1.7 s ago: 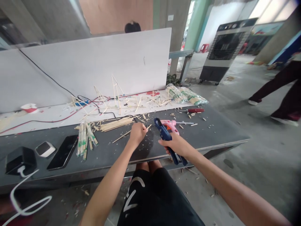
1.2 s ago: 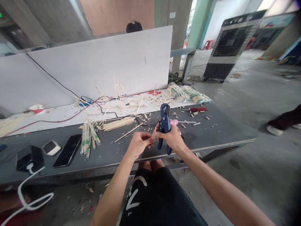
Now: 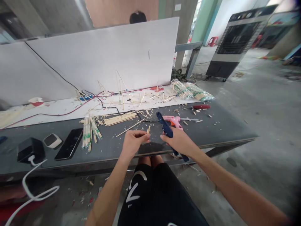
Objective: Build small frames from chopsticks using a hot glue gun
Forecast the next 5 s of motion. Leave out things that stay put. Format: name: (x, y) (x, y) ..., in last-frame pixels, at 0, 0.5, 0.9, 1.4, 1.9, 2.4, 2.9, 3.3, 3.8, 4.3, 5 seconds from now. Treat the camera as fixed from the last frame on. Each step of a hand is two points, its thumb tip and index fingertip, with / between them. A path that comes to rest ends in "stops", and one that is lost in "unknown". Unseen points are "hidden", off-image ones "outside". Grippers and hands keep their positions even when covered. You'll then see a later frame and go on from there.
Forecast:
blue cutting shears: (168, 132) (163, 143) (162, 143) (162, 143) (160, 141) (168, 132) (201, 122) (205, 123) (203, 121) (204, 122) (201, 121)
short chopstick piece: (149, 130) (148, 130) (150, 129) (150, 130) (150, 128) (149, 129) (140, 133) (140, 137) stops
left hand: (153, 135)/(150, 135) (148, 135)/(149, 137) (146, 134)/(147, 142) (145, 134)/(147, 141) (144, 132)/(146, 137) (149, 131)/(148, 137) (140, 136)/(141, 136) (139, 138)/(141, 139) (136, 133)/(138, 133) (145, 137)/(146, 132) (164, 150)/(167, 149)
right hand: (161, 136)/(164, 136) (158, 146)/(161, 147) (157, 146)/(161, 149) (159, 148)/(163, 150) (158, 145)/(161, 147) (164, 135)/(168, 136) (197, 125)/(201, 124) (198, 125)/(207, 118) (197, 122)/(206, 116) (200, 124)/(206, 118) (158, 162)/(152, 166)

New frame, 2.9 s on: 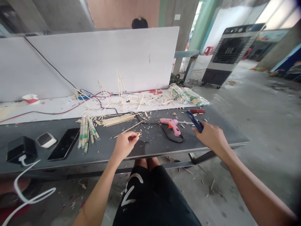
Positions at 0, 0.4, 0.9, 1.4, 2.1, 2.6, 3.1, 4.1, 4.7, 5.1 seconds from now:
blue cutting shears: (198, 126) (201, 127) (199, 124) (200, 126) (199, 124) (201, 126) (204, 127) (164, 103) (166, 103) (160, 110)
long wooden chopstick: (128, 129) (128, 129) (128, 129) (128, 129) (128, 129) (132, 123) (132, 105) (146, 116) (150, 123) (152, 135)
left hand: (139, 137)/(140, 138) (137, 139)/(139, 140) (134, 134)/(137, 135) (143, 138)/(145, 134) (163, 151)/(166, 151) (131, 124)/(131, 126) (136, 104)/(133, 102) (127, 118)/(128, 119) (133, 121)/(137, 117) (156, 135)/(157, 133)
right hand: (194, 128)/(198, 127) (195, 129)/(204, 122) (194, 126)/(202, 120) (197, 128)/(202, 122) (157, 164)/(150, 167) (194, 128)/(198, 120) (199, 128)/(206, 126) (151, 108)/(158, 107) (153, 110)/(159, 106) (149, 116)/(153, 115)

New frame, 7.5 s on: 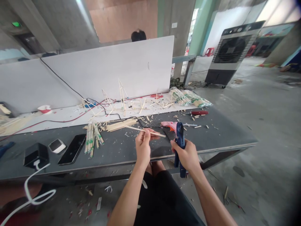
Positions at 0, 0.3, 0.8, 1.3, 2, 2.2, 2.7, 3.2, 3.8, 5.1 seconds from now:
blue cutting shears: (180, 143) (174, 148) (168, 148) (167, 149) (160, 150) (159, 150) (154, 149) (154, 147) (153, 147) (145, 142)
long wooden chopstick: (146, 131) (153, 132) (158, 139) (157, 137) (159, 139) (157, 139) (156, 136) (154, 136) (154, 136) (145, 133)
left hand: (149, 130)/(154, 133) (149, 138)/(152, 137) (150, 140)/(154, 136) (149, 140)/(155, 138) (146, 142)/(147, 141) (145, 142)/(143, 141) (143, 138)/(143, 139) (140, 138)/(140, 139) (140, 139)/(141, 139) (146, 139)/(141, 134)
right hand: (172, 141)/(173, 146) (165, 147)/(168, 151) (161, 149)/(163, 152) (161, 149)/(163, 154) (154, 151)/(156, 156) (153, 152)/(156, 157) (149, 150)/(149, 152) (148, 148)/(149, 151) (148, 148)/(149, 151) (143, 148)/(141, 147)

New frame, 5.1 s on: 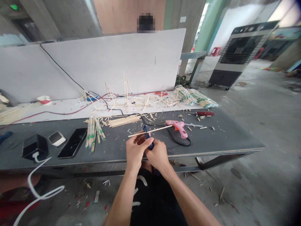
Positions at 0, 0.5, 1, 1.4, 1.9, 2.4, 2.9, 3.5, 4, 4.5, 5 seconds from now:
blue cutting shears: (149, 140) (154, 140) (154, 143) (156, 146) (158, 147) (159, 147) (159, 148) (158, 148) (158, 148) (158, 146) (207, 131)
long wooden chopstick: (150, 131) (155, 130) (156, 132) (159, 135) (161, 135) (161, 137) (161, 137) (161, 137) (162, 137) hidden hidden
medium chopstick piece: hidden hidden hidden hidden hidden hidden hidden hidden hidden (139, 136) (131, 134)
left hand: (152, 138)/(146, 131) (156, 142)/(151, 131) (144, 132)/(145, 135) (145, 136)/(146, 142) (145, 137)/(145, 142) (149, 140)/(150, 142) (149, 140)/(150, 140) (149, 139)/(149, 146) (149, 138)/(148, 148) (144, 132)/(144, 139) (134, 131)/(135, 132)
right hand: (147, 146)/(144, 145) (148, 146)/(147, 144) (148, 146)/(148, 148) (150, 148)/(149, 148) (151, 149)/(151, 151) (151, 150)/(152, 152) (152, 150)/(153, 153) (152, 150)/(153, 152) (152, 150)/(154, 155) (150, 144)/(152, 149) (197, 133)/(205, 129)

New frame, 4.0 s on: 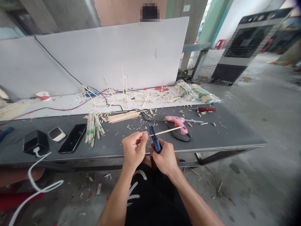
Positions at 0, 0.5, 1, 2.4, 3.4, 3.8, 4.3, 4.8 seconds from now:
blue cutting shears: (156, 144) (156, 142) (207, 127) (212, 125) stops
pink hot glue gun: (178, 122) (178, 122) (178, 122) (178, 122) (176, 121) (172, 108) stops
long wooden chopstick: (161, 133) hidden hidden hidden (154, 133) (154, 133) (154, 133) (158, 127)
medium chopstick piece: hidden (138, 131) (129, 129) (130, 111) (128, 112) (131, 115) (138, 118) (139, 121)
left hand: (148, 134)/(146, 144) (142, 127)/(143, 134) (132, 127)/(134, 128) (130, 113)/(131, 113) (128, 114)/(130, 113) (132, 113)/(132, 114) (140, 118)/(138, 119) (142, 123)/(140, 122)
right hand: (151, 146)/(153, 150) (148, 139)/(151, 145) (197, 128)/(205, 125) (161, 101)/(160, 101) (174, 125)/(181, 126) (176, 115)/(179, 117) (168, 114)/(168, 115) (163, 127)/(161, 129)

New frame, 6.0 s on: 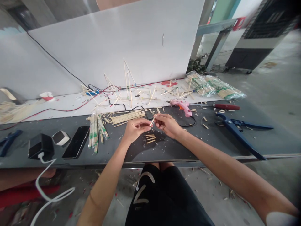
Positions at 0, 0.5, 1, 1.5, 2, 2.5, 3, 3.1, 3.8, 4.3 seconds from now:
pink hot glue gun: (182, 105) (182, 105) (182, 105) (182, 105) (182, 105) (182, 105) (182, 105) (182, 105) (182, 105) (187, 88)
long wooden chopstick: (154, 119) (153, 125) (179, 127) stops
medium chopstick piece: (151, 123) (146, 120) (151, 126) (151, 126) (155, 118) (156, 111) (153, 118) (153, 120) (156, 126) (156, 126)
short chopstick piece: (150, 136) (150, 136) (150, 136) (150, 136) (150, 136) (150, 133) (148, 112) (148, 113) (149, 110) (147, 107)
left hand: (153, 127)/(152, 124) (144, 118)/(145, 118) (152, 125)/(151, 125) (153, 126)/(151, 127) (152, 132)/(151, 132) (148, 130)/(149, 132) (150, 113)/(149, 115) (150, 114)/(149, 117) (153, 110)/(152, 112) (149, 105)/(147, 106)
right hand: (154, 116)/(155, 120) (152, 126)/(153, 127) (152, 129)/(152, 132) (152, 130)/(152, 131) (155, 122)/(154, 124) (156, 117)/(155, 117) (153, 123)/(154, 124) (154, 125)/(155, 124) (180, 105)/(188, 109) (181, 100)/(187, 98)

